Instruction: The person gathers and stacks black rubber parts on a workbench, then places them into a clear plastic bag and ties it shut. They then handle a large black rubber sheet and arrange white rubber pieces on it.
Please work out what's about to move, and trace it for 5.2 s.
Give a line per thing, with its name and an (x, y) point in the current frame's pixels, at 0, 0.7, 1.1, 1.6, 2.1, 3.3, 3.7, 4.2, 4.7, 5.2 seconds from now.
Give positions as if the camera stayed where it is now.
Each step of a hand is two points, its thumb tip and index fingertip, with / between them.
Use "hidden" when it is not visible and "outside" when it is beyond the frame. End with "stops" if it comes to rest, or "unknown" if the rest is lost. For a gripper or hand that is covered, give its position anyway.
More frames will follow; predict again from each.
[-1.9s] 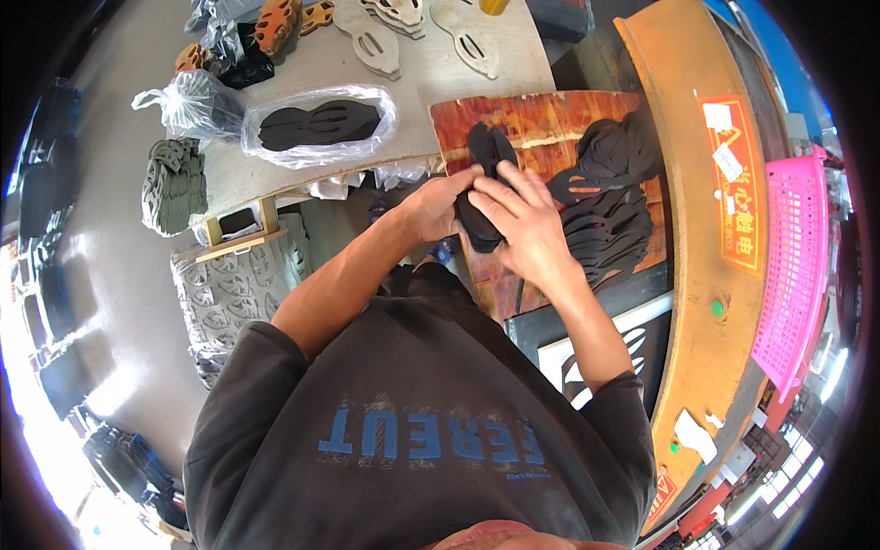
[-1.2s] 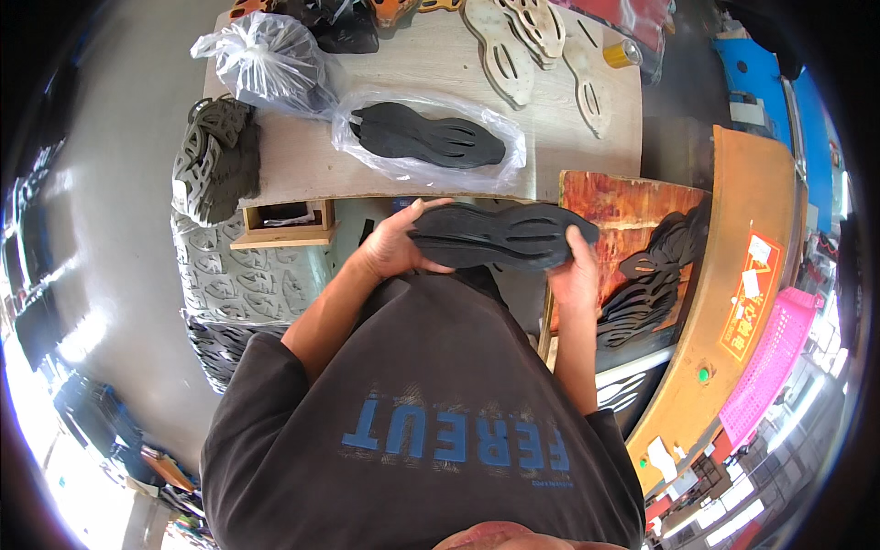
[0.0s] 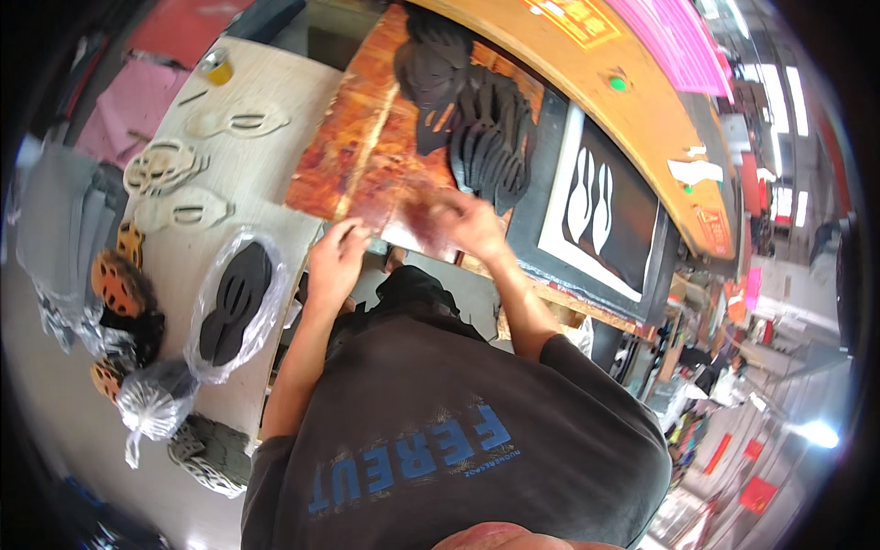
thick stack of black rubber parts: (491, 140) (509, 132) (513, 134) (490, 175) (480, 177) (465, 178) (464, 180) (458, 172) (471, 168) (463, 169)
left hand: (357, 230)/(359, 222) (512, 139)/(471, 136) (505, 181)/(468, 135) (462, 214)/(452, 160) (474, 217)/(451, 173) (427, 194)/(395, 159) (407, 190)/(390, 173) (443, 202)/(436, 203) (444, 174)/(419, 147) (437, 201)/(425, 166)
right hand: (438, 209)/(440, 200) (517, 161)/(502, 168) (524, 171)/(497, 173) (489, 206)/(464, 208) (486, 208)/(470, 211) (467, 194)/(452, 163) (461, 184)/(445, 140) (465, 175)/(446, 136) (469, 171)/(462, 129) (492, 167)/(463, 148)

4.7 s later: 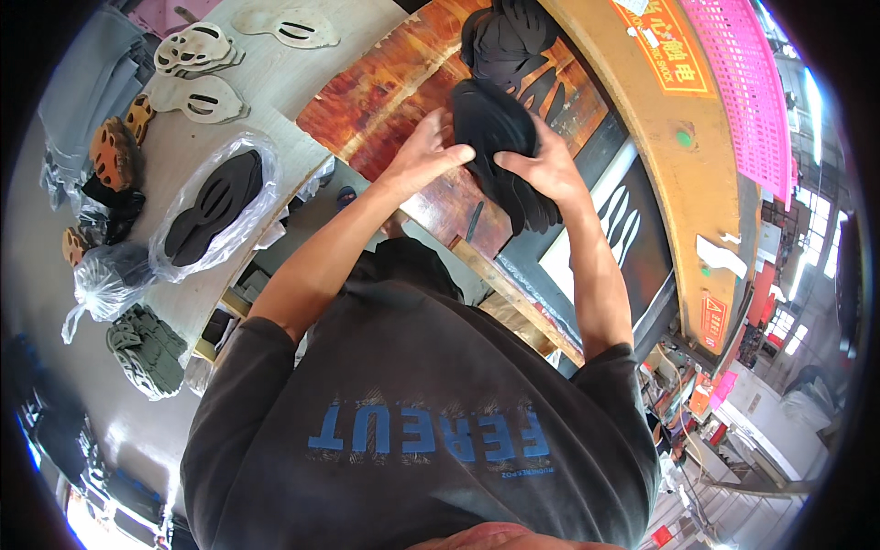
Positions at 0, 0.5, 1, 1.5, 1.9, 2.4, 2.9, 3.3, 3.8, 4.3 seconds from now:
thick stack of black rubber parts: (503, 154) (484, 149) (447, 147) (454, 122) (448, 132) (447, 161) (439, 163) (447, 166) (462, 174) (455, 172)
left hand: (472, 149)/(459, 113) (453, 173)/(456, 133) (415, 153)/(455, 112) (465, 152)/(474, 118) (476, 138)/(454, 114) (466, 146)/(453, 143) (446, 140)/(442, 131) (474, 161)/(444, 110) (465, 155)/(442, 122) (430, 141)/(416, 121)
right hand: (500, 156)/(510, 113) (525, 162)/(504, 131) (470, 190)/(500, 137) (480, 164)/(495, 133) (485, 160)/(513, 133) (489, 142)/(488, 136) (472, 137)/(472, 130) (481, 145)/(479, 136) (504, 156)/(502, 150) (499, 154)/(499, 148)

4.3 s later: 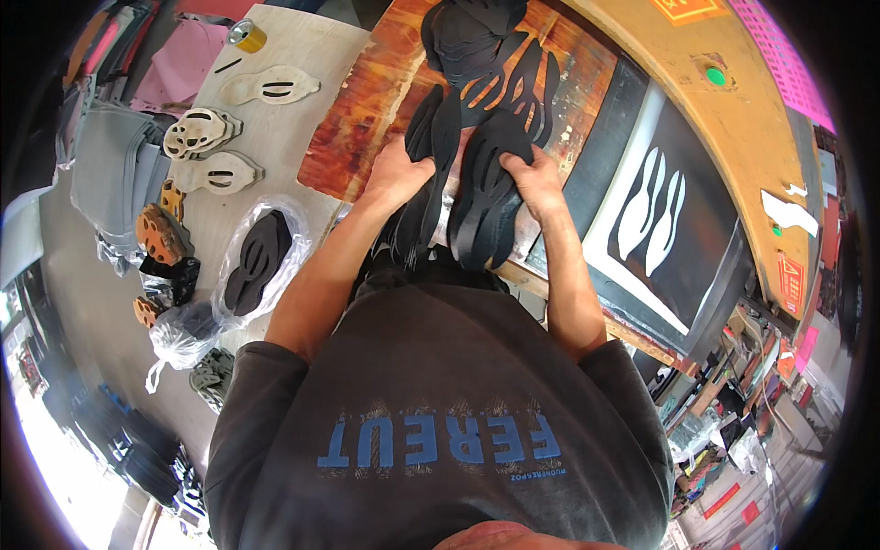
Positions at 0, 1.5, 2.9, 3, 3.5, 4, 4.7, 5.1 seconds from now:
left hand: (428, 159)/(413, 141) (440, 162)/(443, 146) (445, 172)/(436, 167) (461, 174)/(448, 168) (450, 175)/(442, 160) (443, 168)/(449, 170) (441, 135)/(439, 157) (473, 174)/(468, 165)
right hand: (503, 152)/(505, 143) (506, 153)/(507, 145) (493, 152)/(504, 141) (471, 140)/(491, 132) (477, 151)/(486, 138) (451, 159)/(494, 125) (517, 166)/(520, 130) (468, 135)/(494, 116)

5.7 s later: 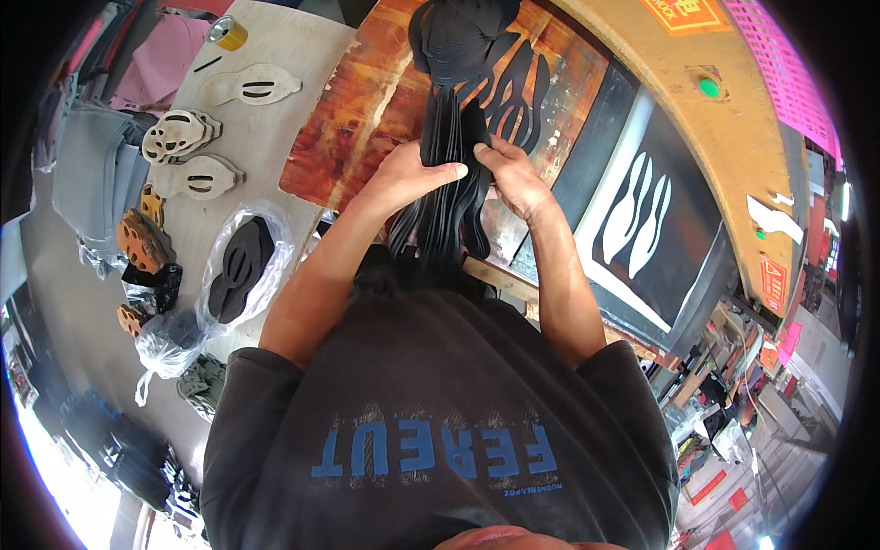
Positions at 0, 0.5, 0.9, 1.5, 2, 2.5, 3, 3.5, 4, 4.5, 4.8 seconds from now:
thick stack of black rubber parts: (444, 181) (444, 184) (439, 182) (492, 193) (435, 176) (440, 182) (420, 160) (411, 147) (391, 153) (390, 146) (380, 200)
left hand: (463, 168)/(454, 157) (439, 167)/(430, 158) (448, 159)/(443, 162) (385, 141)/(372, 116) (455, 142)/(422, 133) (457, 163)/(429, 139) (412, 186)/(418, 129) (398, 169)/(394, 102) (390, 171)/(377, 116) (381, 169)/(377, 137) (367, 195)/(385, 176)
right hand: (473, 150)/(466, 138) (479, 135)/(475, 126) (453, 146)/(459, 141) (524, 168)/(526, 136) (451, 163)/(464, 122) (474, 146)/(478, 127) (492, 125)/(488, 113) (463, 142)/(470, 116) (442, 133)/(436, 124) (467, 129)/(456, 122) (449, 145)/(395, 190)

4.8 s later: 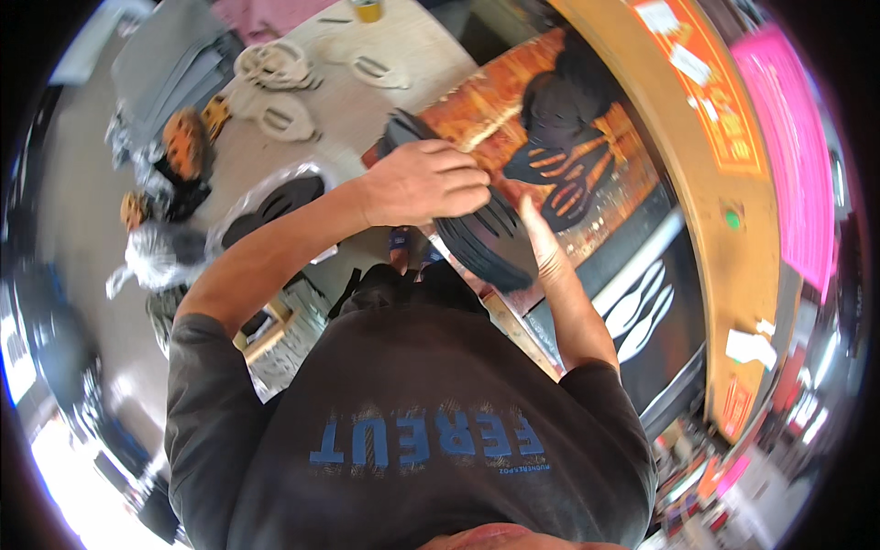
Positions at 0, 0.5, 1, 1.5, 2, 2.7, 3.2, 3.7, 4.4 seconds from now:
thick stack of black rubber parts: (465, 209) (399, 222) (291, 261) (266, 227) (261, 231) (272, 214) stops
fanned pile of black rubber parts: (567, 96) (567, 96) (567, 96) (567, 96) (567, 96) (567, 96) (567, 96) (567, 96) (531, 110)
slotted black rubber piece: (547, 161) (547, 161) (547, 161) (547, 161) (547, 161) (558, 166) (571, 169) (560, 187) (552, 199)
slotted black rubber piece: (577, 190) (577, 190) (577, 190) (577, 190) (577, 190) (583, 198) (586, 187) (570, 201) (564, 211)
left hand: (452, 200)/(476, 192) (377, 250)/(394, 242) (213, 283)/(229, 240) (223, 258)/(233, 250) (216, 254)/(211, 248) (527, 183)/(515, 178) (539, 190)/(527, 185) (534, 211)/(514, 209) (523, 100)/(485, 91)
right hand: (533, 192)/(469, 209) (436, 233)/(411, 213) (325, 255)/(314, 227) (296, 208)/(288, 175) (307, 223)/(263, 201) (571, 221)/(576, 220) (568, 204)/(564, 206) (530, 242)/(532, 232) (529, 128)/(534, 145)

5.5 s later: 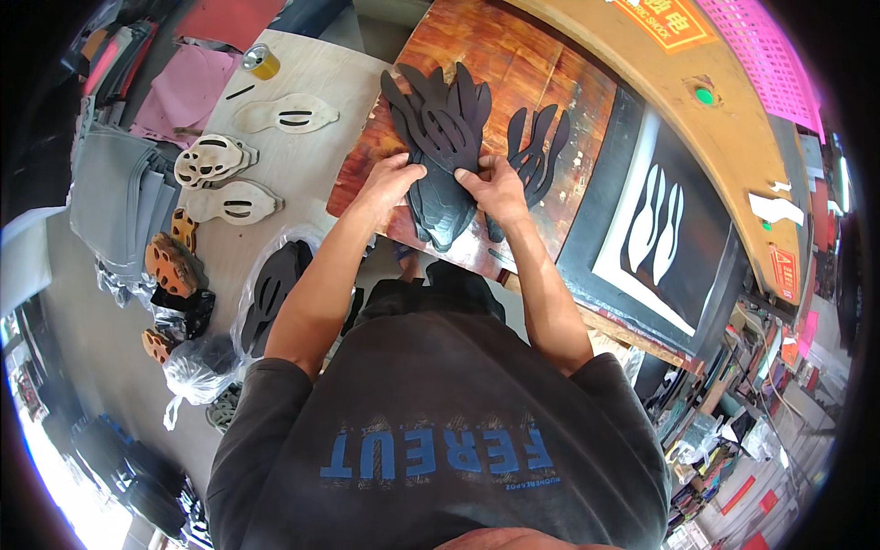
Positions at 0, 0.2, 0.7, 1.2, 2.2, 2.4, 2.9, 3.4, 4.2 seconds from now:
fanned pile of black rubber parts: (441, 154) (441, 155) (437, 157) (447, 154) (443, 145) (442, 145) (454, 145) (506, 187) (526, 177)
slotted black rubber piece: (520, 162) (520, 162) (520, 162) (523, 164) (456, 136) hidden hidden hidden hidden
slotted black rubber piece: (536, 168) (536, 168) (536, 168) (536, 168) (502, 161) (536, 141) (469, 137) hidden hidden
left hand: (426, 168)/(429, 163) (425, 169)/(428, 166) (413, 143)/(425, 162) (447, 173)/(441, 157) (442, 163)/(441, 145) (442, 158)/(440, 144) (461, 162)/(440, 144) (500, 215)/(459, 159) (518, 235)/(505, 199)
right hand: (466, 171)/(478, 173) (474, 153)/(484, 157) (459, 200)/(462, 189) (521, 186)/(525, 177) (504, 173)/(514, 165) (539, 162)/(535, 151) (475, 177)/(475, 183) (531, 177)/(501, 183) (541, 189)/(541, 159)

